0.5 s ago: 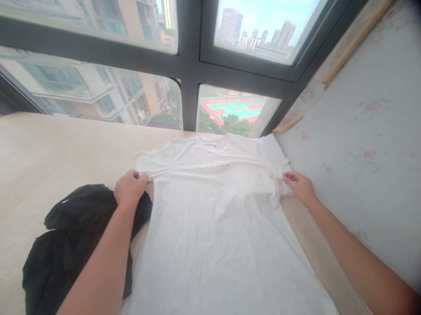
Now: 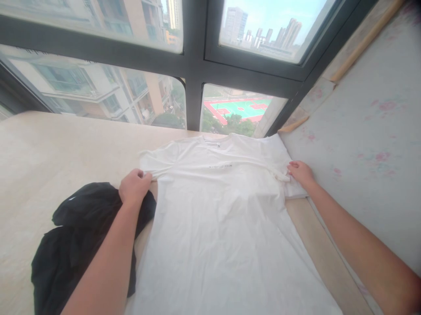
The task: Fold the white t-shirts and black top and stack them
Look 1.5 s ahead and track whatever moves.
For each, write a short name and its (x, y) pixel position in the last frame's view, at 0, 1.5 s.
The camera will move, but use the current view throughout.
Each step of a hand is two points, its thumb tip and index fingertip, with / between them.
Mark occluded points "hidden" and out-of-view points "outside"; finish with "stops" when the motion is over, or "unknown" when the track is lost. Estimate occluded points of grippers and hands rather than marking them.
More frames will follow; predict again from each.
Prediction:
right hand: (289, 167)/(288, 165) (158, 145)/(159, 145)

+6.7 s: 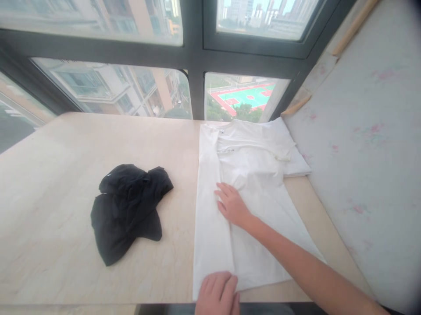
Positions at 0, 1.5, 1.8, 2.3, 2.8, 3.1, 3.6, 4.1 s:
white t-shirt: (247, 201) (230, 195) (225, 199) (232, 200) (225, 201) (226, 199) (224, 197) (223, 197)
left hand: (228, 288)/(237, 280) (223, 258)/(216, 229) (214, 263)/(209, 233) (224, 257)/(221, 233) (320, 281)/(304, 267) (303, 269)/(302, 270) (301, 268)/(302, 269) (299, 267)/(301, 271)
right hand: (219, 200)/(213, 192) (181, 147)/(191, 138) (176, 149)/(185, 139) (253, 127)/(251, 124) (276, 142)/(278, 144) (274, 134)/(272, 132) (256, 125)/(254, 126) (240, 145)/(240, 144)

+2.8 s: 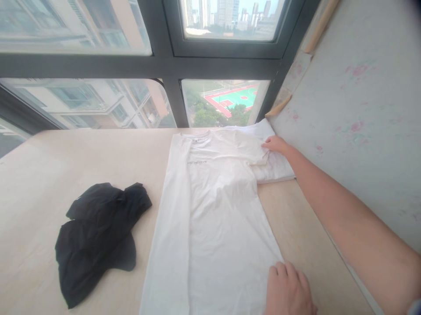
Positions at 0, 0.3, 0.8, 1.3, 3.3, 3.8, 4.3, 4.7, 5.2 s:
white t-shirt: (212, 214) (212, 213) (210, 211) (210, 210) (201, 225) (194, 221) (193, 224) (196, 223) (197, 221)
left hand: (315, 303)/(298, 286) (297, 290)/(297, 289) (295, 287)/(297, 288) (293, 285)/(296, 290) unknown
right hand: (263, 146)/(265, 147) (258, 138)/(257, 136) (239, 131)/(238, 131) (226, 152)/(225, 151) (202, 143)/(200, 139) (230, 230)/(225, 226) outside/(226, 307) (259, 314)/(239, 309) outside/(244, 311)

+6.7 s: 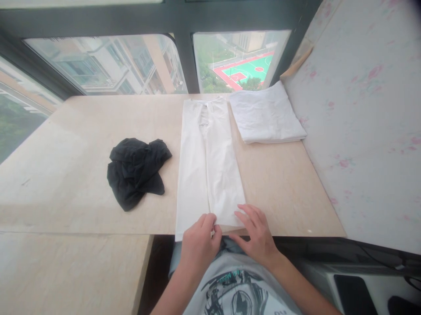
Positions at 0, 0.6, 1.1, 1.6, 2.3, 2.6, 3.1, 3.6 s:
white t-shirt: (208, 163) (212, 164) (212, 164) (212, 167) (212, 169) (212, 169) (213, 175) (212, 176)
left hand: (212, 226)/(215, 226) (212, 225)/(214, 224) (216, 232)/(219, 234) (225, 237)/(232, 228) (206, 242)/(205, 229) (188, 241)/(201, 231) (186, 244)/(197, 238) (187, 243)/(196, 236)
right hand: (234, 232)/(236, 214) (255, 220)/(246, 204) (258, 221)/(248, 211) (261, 223)/(252, 218) (238, 241)/(223, 231) (246, 235)/(233, 228) (229, 170)/(222, 167) unknown

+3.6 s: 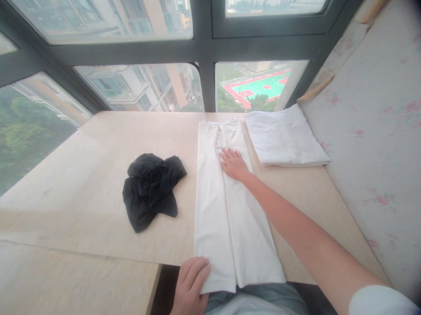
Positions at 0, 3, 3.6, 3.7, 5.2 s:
white t-shirt: (229, 199) (225, 176) (225, 173) (225, 173) (227, 188)
left hand: (201, 279)/(211, 272) (200, 146)/(196, 144) (200, 206)/(197, 202) (201, 204)/(197, 201) (207, 217)/(199, 214)

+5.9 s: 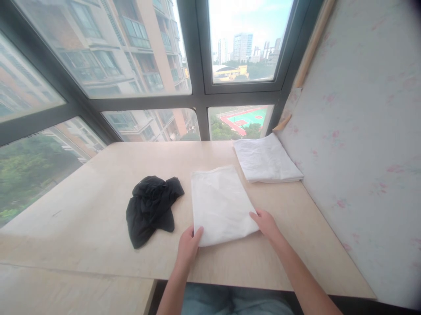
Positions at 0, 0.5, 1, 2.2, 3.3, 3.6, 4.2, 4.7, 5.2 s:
white t-shirt: (220, 205) (255, 247) (276, 179) (267, 159) stops
black top: (152, 207) (152, 207) (152, 207) (152, 207) (158, 204) (185, 206) (216, 207) (221, 210) (221, 212)
left hand: (204, 227)/(204, 230) (204, 241)/(209, 236) (243, 154)/(239, 160) (247, 189)/(247, 192) (175, 206)/(167, 195) (200, 214)/(195, 200) (229, 222)/(227, 208) (219, 224)/(220, 213) (217, 225)/(220, 214)

